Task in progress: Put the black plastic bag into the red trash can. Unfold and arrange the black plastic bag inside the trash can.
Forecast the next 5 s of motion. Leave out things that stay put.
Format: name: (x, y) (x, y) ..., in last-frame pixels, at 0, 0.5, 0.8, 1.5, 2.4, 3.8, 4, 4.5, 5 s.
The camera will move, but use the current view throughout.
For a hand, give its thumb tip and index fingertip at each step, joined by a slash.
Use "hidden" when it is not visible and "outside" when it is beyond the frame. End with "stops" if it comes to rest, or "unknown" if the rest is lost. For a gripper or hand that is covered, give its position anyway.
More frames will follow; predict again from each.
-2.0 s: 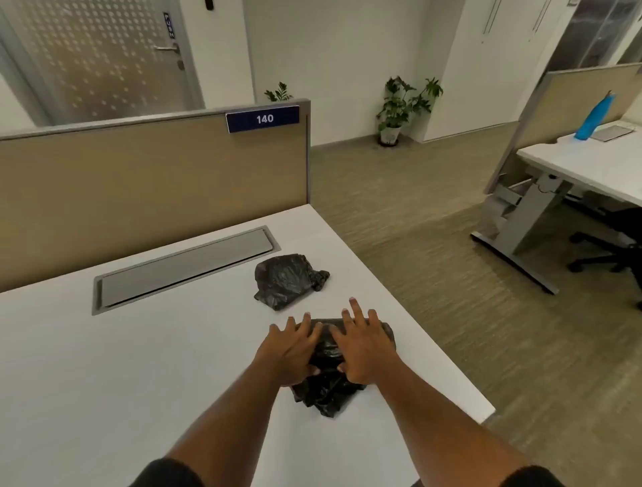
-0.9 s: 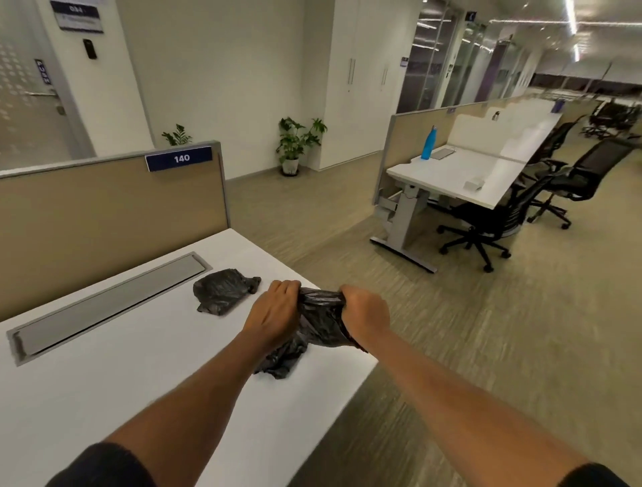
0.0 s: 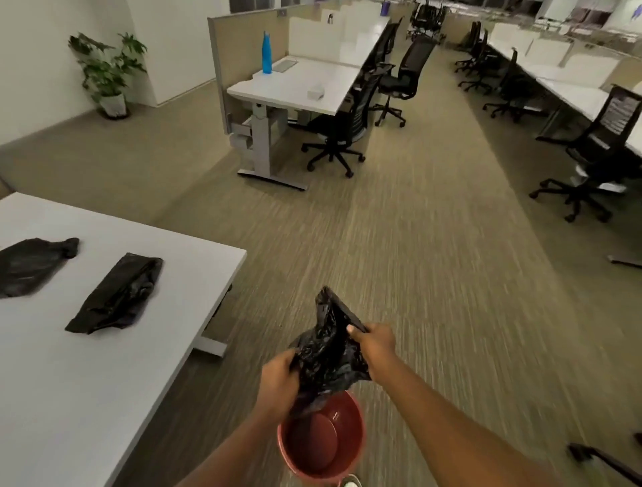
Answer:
black plastic bag: (327, 351) (367, 404) (373, 416) (354, 423) (324, 414) (326, 415) (325, 422) (328, 412) (324, 412)
left hand: (294, 368)/(306, 368) (275, 383)/(273, 384) (303, 391)/(277, 397) (356, 415)/(343, 417) (303, 403)/(305, 412) (293, 389)/(287, 393) (291, 391)/(286, 402) (304, 399)/(299, 418) (284, 422)/(287, 414)
right hand: (347, 329)/(350, 336) (410, 381)/(422, 390) (417, 399)/(416, 402) (353, 393)/(360, 404) (332, 417)/(332, 390) (339, 385)/(351, 388) (346, 395)/(351, 400) (349, 398)/(359, 408) (367, 417)/(361, 419)

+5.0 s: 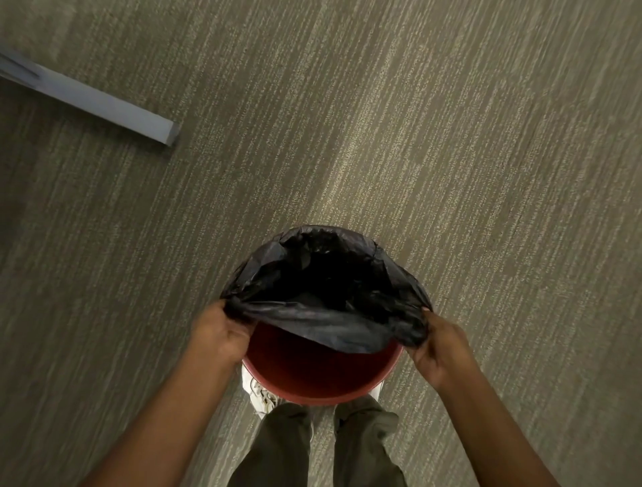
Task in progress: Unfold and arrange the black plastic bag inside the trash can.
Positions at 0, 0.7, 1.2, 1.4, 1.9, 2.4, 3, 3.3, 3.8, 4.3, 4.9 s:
black plastic bag: (326, 289) (315, 312) (316, 320) (316, 321) (319, 316) (319, 311) (324, 314) (322, 312) (321, 309) stops
left hand: (238, 303)/(251, 283) (258, 336)/(244, 325) (242, 370)/(248, 366) (228, 365)/(243, 362) (245, 352)/(256, 344) (213, 288)/(230, 293) (234, 262)/(242, 280) (273, 281)/(261, 267) (296, 278)/(290, 271) (275, 308)/(268, 299) (284, 355)/(282, 334)
right hand: (417, 312)/(401, 308) (384, 388)/(381, 359) (367, 398)/(366, 376) (366, 400)/(367, 376) (367, 395)/(361, 375) (399, 351)/(394, 339) (426, 310)/(421, 320) (366, 308)/(354, 298) (353, 301)/(354, 307) (348, 254)/(337, 243) (335, 351)/(336, 353)

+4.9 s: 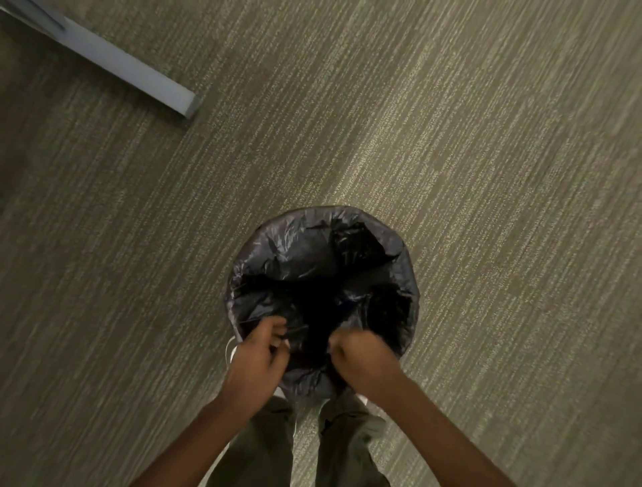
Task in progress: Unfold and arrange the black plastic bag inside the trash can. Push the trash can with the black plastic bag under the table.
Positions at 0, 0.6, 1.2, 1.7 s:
black plastic bag: (322, 299) (324, 308) (220, 259) (126, 210)
red trash can: (322, 301) (318, 310) (201, 262) (101, 212)
left hand: (283, 341)/(284, 319) (255, 341)/(259, 352) (158, 319)/(149, 313) (78, 271)/(29, 264)
right hand: (337, 344)/(337, 347) (400, 267)/(395, 262) (287, 201)/(293, 203) (190, 150)/(203, 152)

